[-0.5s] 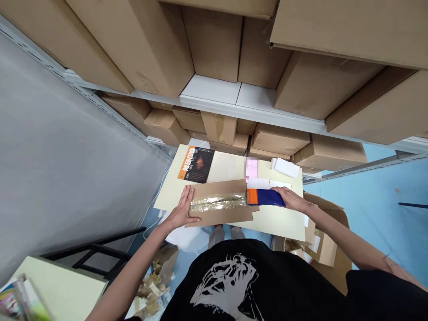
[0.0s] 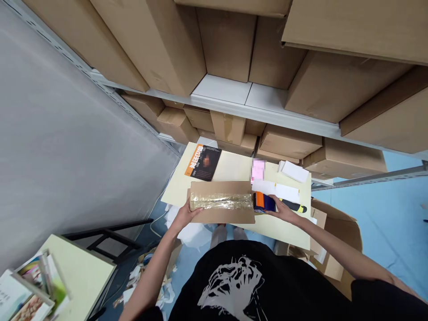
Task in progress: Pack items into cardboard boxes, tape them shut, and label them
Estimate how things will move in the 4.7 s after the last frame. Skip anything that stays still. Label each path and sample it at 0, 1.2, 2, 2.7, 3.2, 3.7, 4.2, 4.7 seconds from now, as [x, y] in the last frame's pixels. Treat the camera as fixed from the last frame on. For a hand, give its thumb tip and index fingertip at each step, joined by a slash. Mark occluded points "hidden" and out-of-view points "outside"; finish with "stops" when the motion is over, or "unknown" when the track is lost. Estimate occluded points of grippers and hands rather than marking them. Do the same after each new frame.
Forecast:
brown cardboard box: [222, 202] [230, 209] [232, 216] [243, 224] [243, 230] [247, 234] [252, 236] [242, 200]
blue and orange tape dispenser: [265, 202] [202, 195] [234, 229] [231, 211] [242, 223] [255, 226] [260, 226] [355, 320]
left hand: [203, 208]/[193, 193] [202, 193]/[203, 184] [205, 196]/[211, 183] [215, 197]/[227, 189] [217, 200]/[227, 193] [237, 197]/[240, 199] [241, 200]/[244, 201] [216, 188]/[223, 187]
right hand: [267, 211]/[266, 197] [199, 181]/[212, 176] [234, 221]/[243, 210] [218, 200]/[229, 200] [232, 212]/[242, 198] [245, 214]/[254, 198] [242, 212]/[256, 210] [322, 246]/[328, 245]

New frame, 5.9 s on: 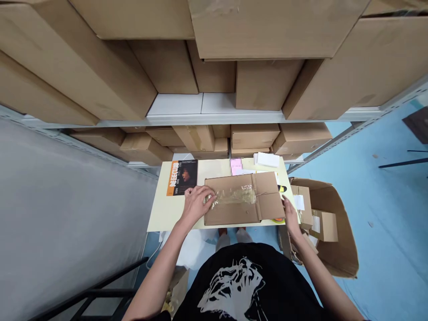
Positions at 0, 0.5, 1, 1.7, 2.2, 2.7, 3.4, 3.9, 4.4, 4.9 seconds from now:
brown cardboard box: [239, 199] [237, 204] [236, 204] [228, 201] [205, 212] [206, 210] [217, 215] [218, 210] [214, 215] [212, 206]
left hand: [215, 195]/[215, 197] [219, 201]/[221, 203] [219, 200]/[216, 204] [209, 197]/[209, 189] [241, 239]/[222, 204] unknown
right hand: [278, 201]/[277, 193] [259, 191]/[256, 189] [255, 196]/[250, 198] [245, 201]/[242, 205] [224, 203]/[223, 202] [216, 214]/[214, 200] [225, 238]/[213, 230] [222, 245]/[218, 230] [240, 211]/[245, 191] [240, 197]/[242, 193]

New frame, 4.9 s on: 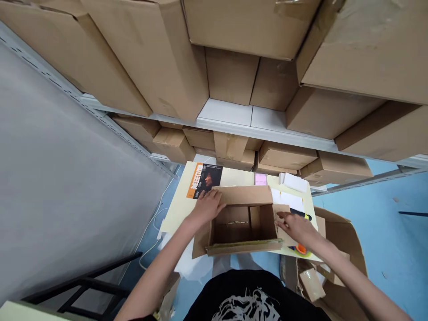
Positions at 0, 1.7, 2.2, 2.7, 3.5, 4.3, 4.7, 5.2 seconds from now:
brown cardboard box: [241, 221] [241, 230] stops
black and orange book: [205, 180] [203, 181] [204, 182] [200, 182] [165, 176] [299, 244] [277, 243] [258, 249]
translucent white foam sheet: hidden [207, 185] [208, 186] [206, 185] [175, 183] [274, 228] [262, 228] [251, 235]
left hand: [220, 199]/[219, 194] [194, 182]/[192, 182] [199, 187]/[193, 184] [196, 187]/[192, 185] [151, 188]/[159, 182] [256, 206]/[266, 198] [244, 214]/[247, 208] [228, 227]/[235, 221]
right hand: [276, 219]/[275, 215] [206, 182]/[206, 178] unknown

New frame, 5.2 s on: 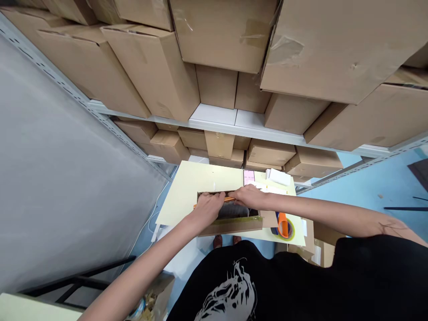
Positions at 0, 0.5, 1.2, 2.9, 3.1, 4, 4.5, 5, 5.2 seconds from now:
brown cardboard box: [229, 214] [229, 214] [229, 206] [230, 216] [231, 216] [228, 213] [226, 207] stops
left hand: [213, 204]/[220, 200] [215, 208]/[222, 203] [206, 212]/[199, 198] [213, 232]/[214, 210] [214, 230]/[216, 207] [206, 215]/[206, 205] [210, 206]/[205, 196] [211, 203]/[210, 198] [212, 203]/[211, 195]
right hand: [236, 200]/[233, 200] [234, 209]/[231, 208] [265, 214]/[267, 204] [255, 220]/[257, 211] [256, 215]/[258, 203] [250, 215]/[254, 203] [251, 209]/[258, 200] [250, 210]/[253, 203] [264, 210]/[264, 206]

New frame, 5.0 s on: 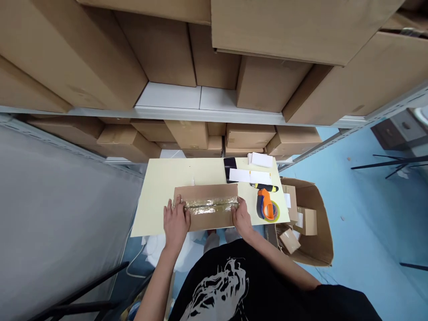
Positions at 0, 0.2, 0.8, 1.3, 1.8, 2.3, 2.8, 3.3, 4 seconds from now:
blue and orange tape dispenser: [267, 206] [267, 206] [267, 206] [265, 199] [263, 204] [241, 214] [209, 222] [186, 231] [219, 214]
left hand: [188, 209]/[187, 203] [189, 209]/[187, 199] [188, 210]/[188, 203] [188, 209]/[187, 200] [188, 209]/[187, 199] [188, 210]/[189, 205] [177, 208]/[196, 216] [174, 210]/[174, 220] [150, 207]/[155, 215]
right hand: [233, 207]/[235, 197] [248, 204]/[248, 198] [233, 169]/[228, 167] [260, 201]/[264, 197] [264, 209]/[267, 207] [263, 206]/[260, 206] [229, 199]/[231, 206] [205, 222]/[209, 210] [227, 205]/[232, 201]

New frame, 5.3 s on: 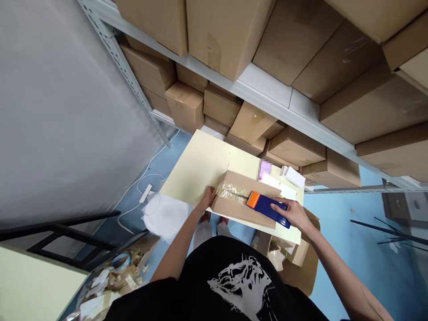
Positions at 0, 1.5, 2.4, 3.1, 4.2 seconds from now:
brown cardboard box: [245, 199] [262, 198] [249, 185] [256, 184] hidden
blue and orange tape dispenser: [269, 208] [293, 213] [259, 173] [293, 237] [284, 230]
left hand: [217, 187]/[216, 189] [224, 195]/[215, 184] [220, 163]/[218, 154] [224, 162]/[227, 158] unknown
right hand: [272, 205]/[270, 201] [297, 209]/[289, 210] [257, 161]/[253, 159] [299, 244]/[287, 216] [289, 225]/[281, 204]

